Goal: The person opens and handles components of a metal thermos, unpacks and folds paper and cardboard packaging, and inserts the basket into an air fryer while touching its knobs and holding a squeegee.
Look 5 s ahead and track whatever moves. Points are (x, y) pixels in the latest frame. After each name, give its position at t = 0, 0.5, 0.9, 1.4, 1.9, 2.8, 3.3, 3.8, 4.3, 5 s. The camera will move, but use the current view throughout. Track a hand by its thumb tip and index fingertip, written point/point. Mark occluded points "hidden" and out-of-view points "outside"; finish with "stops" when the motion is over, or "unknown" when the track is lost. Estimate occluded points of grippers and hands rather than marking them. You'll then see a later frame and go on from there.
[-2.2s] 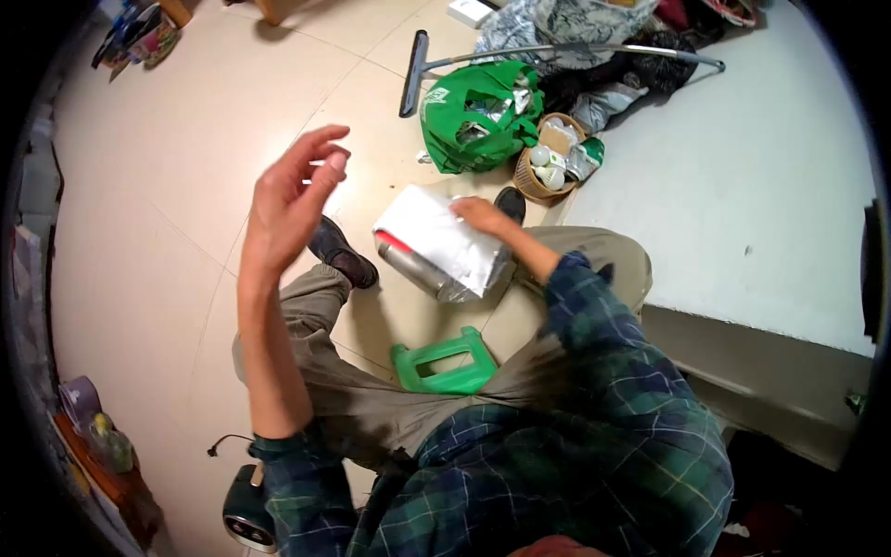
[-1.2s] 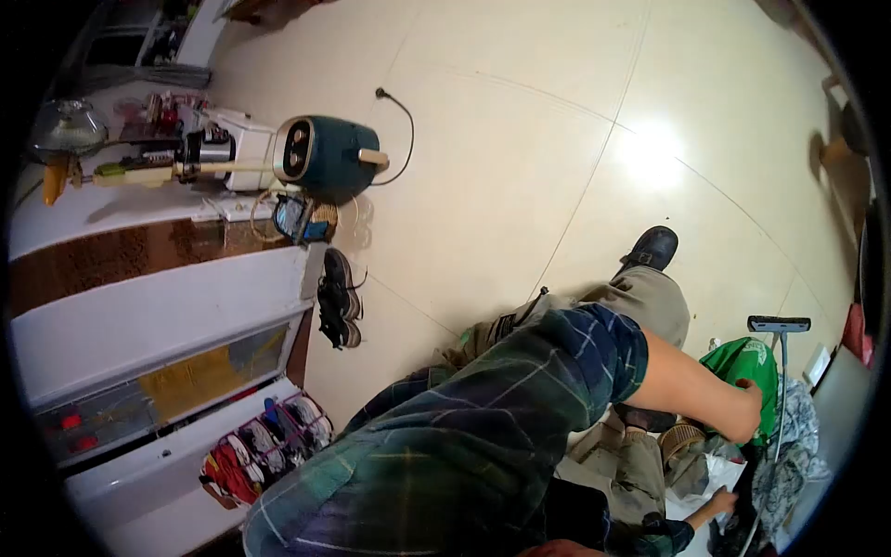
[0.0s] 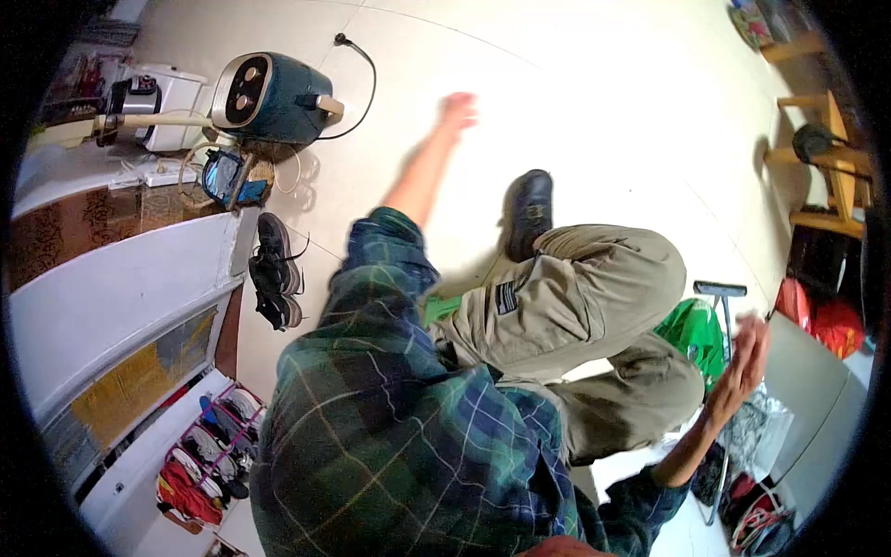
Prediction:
dark teal air fryer: (273, 99) (273, 99) (273, 99) (273, 99) (273, 99) (278, 98) (340, 47) (480, 40) (639, 119) (678, 163)
black air fryer basket: (326, 106) (331, 103) (336, 85) (395, 63) (395, 55) (428, 77) (672, 160) (734, 295) (721, 359) (743, 394)
left hand: (470, 94)/(468, 97) (316, 93)/(319, 107) (355, 72)/(361, 81) (437, 59)/(438, 63) (280, 95)/(277, 96) (366, 116)/(363, 124) (506, 90)/(500, 95) (637, 107)/(629, 109) (729, 272)/(724, 271) (593, 273)/(586, 275)
right hand: (742, 338)/(740, 327) (726, 335)/(738, 333) (725, 307)/(726, 312) (728, 335)/(722, 346) (593, 182)/(592, 169) (485, 107)/(482, 100) (695, 236)/(694, 224) (704, 340)/(709, 329) (686, 392)/(691, 384) (691, 426)/(702, 415)

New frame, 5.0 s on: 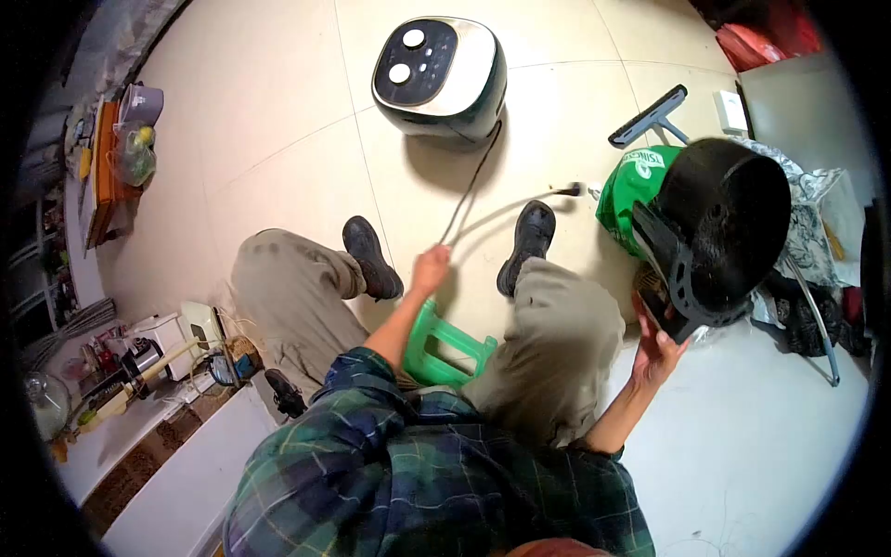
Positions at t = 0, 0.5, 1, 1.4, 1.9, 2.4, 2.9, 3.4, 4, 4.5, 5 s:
dark teal air fryer: (440, 78) (407, 129) (371, 153) (367, 170) (341, 183) (340, 181) (341, 181) (339, 173) (350, 167) (401, 138) (569, 89)
black air fryer basket: (714, 230) (651, 204) (565, 142) (498, 143) (439, 161) (409, 164) (415, 166) (400, 170) (402, 172) (460, 146) hidden
left hand: (449, 248)/(449, 254) (277, 197)/(275, 198) (304, 116)/(303, 117) (322, 132)/(314, 121) (292, 146)/(294, 135) (292, 145)/(292, 135) (293, 145)/(296, 133) (305, 140)/(305, 127) (286, 124)/(285, 119) (339, 117)/(346, 133) (538, 55)/(534, 70)
right hand: (660, 334)/(689, 299) (628, 325)/(659, 277) (585, 234)/(607, 212) (543, 200)/(545, 187) (503, 198)/(500, 184) (465, 180)/(459, 168) (464, 183)/(460, 171) (424, 187)/(422, 170) (411, 186)/(414, 167) (468, 158)/(470, 146) (673, 143)/(680, 126)

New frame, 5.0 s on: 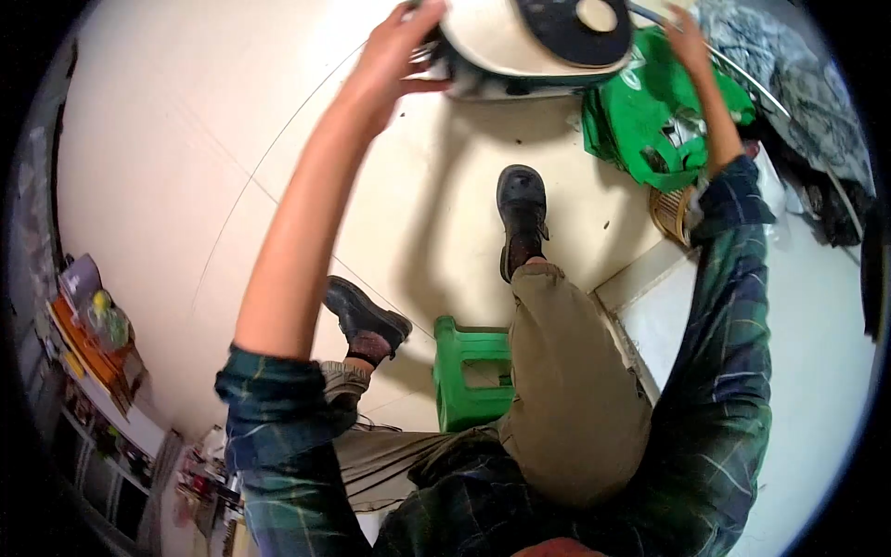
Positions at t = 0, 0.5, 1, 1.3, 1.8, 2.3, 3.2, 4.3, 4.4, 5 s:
dark teal air fryer: (536, 42) (541, 8) (600, 12) (604, 13) (672, 10) stops
long-handled gray squeegee: (749, 81) (805, 108) (827, 114) hidden (362, 288) (300, 439) hidden (220, 501) (224, 516) (231, 513)
left hand: outside/(444, 15) outside outside (602, 3)/outside (431, 369)/(427, 344) (344, 545)/(334, 534) (251, 497)/(242, 491) unknown
right hand: (654, 30)/(657, 6) (774, 76)/(774, 63) (816, 109)/(824, 102) unknown

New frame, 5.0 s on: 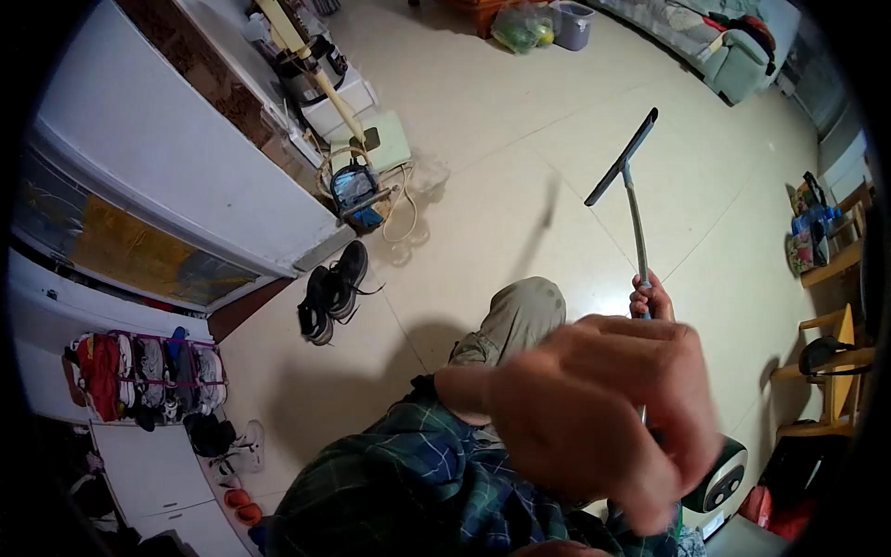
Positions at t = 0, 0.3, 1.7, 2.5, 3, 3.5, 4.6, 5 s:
long-handled gray squeegee: (642, 265) (640, 262) (689, 453) (661, 494) (621, 517) (615, 555) (619, 541) (606, 553)
left hand: (619, 531)/(638, 513) (688, 449)/(698, 386) (635, 276)/(638, 276) (610, 265)/(610, 264) (604, 272)/(605, 269) (605, 274)/(606, 271) (604, 273)/(604, 269) (610, 278)/(609, 274)
right hand: (641, 290)/(642, 269) (640, 282)/(638, 264) (680, 479)/(688, 464) (661, 514)/(664, 504) (613, 546)/(625, 529) outside outside/(619, 547) outside

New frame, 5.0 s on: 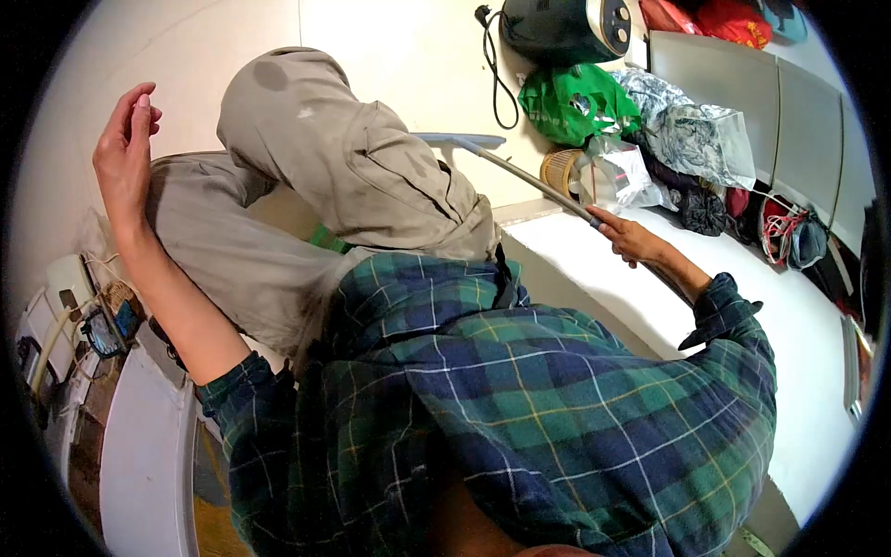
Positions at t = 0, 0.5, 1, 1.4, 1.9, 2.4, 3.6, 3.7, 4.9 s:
long-handled gray squeegee: (578, 209) (652, 216) (664, 206) (600, 180) (601, 183) (609, 173) (623, 186) stops
left hand: (147, 98)/(154, 88) (170, 71)/(176, 63) (213, 32)/(217, 29) outside outside outside outside outside outside
right hand: (600, 228)/(590, 209) (678, 231)/(673, 227) (673, 219)/(677, 225) (561, 134)/(566, 132) (566, 190)/(567, 185) (569, 166)/(569, 155) (492, 22)/(487, 29) (490, 21)/(486, 29) (576, 83)/(574, 88)

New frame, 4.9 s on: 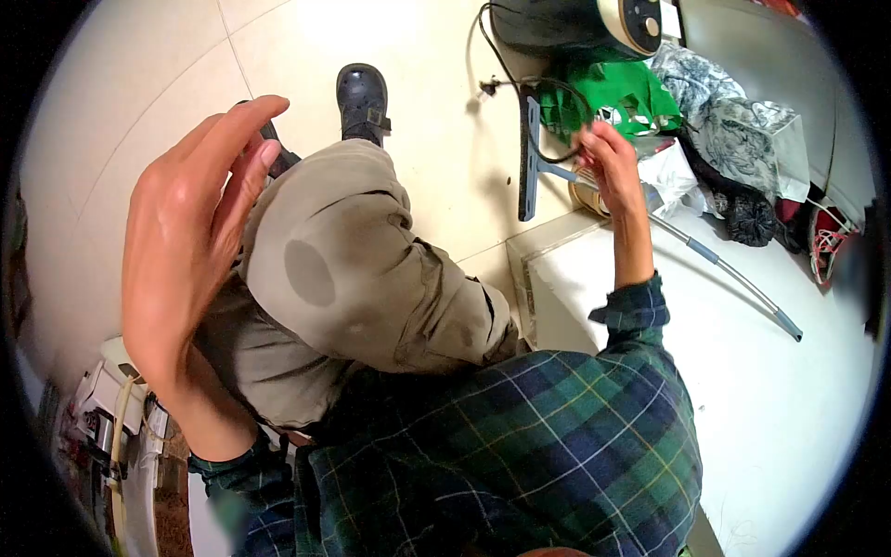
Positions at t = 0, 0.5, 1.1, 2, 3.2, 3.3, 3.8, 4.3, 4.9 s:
dark teal air fryer: (578, 25) (578, 25) (578, 25) (578, 25) (578, 25) (578, 25) outside (591, 3) (629, 114)
left hand: (268, 150)/(274, 107) (274, 153)/(277, 116) (261, 146)/(267, 103) (297, 135)/(300, 96) (294, 144)/(298, 103) (295, 151)/(294, 111) (281, 147)/(283, 108) (277, 141)/(275, 105) (123, 279)/(125, 258)
right hand: (582, 134)/(580, 139) (710, 103)/(706, 106) (684, 39)/(686, 35) outside (653, 31)/(667, 3) (652, 36)/(666, 13) (644, 24)/outside (633, 48)/(642, 22) (482, 256)/(468, 249)

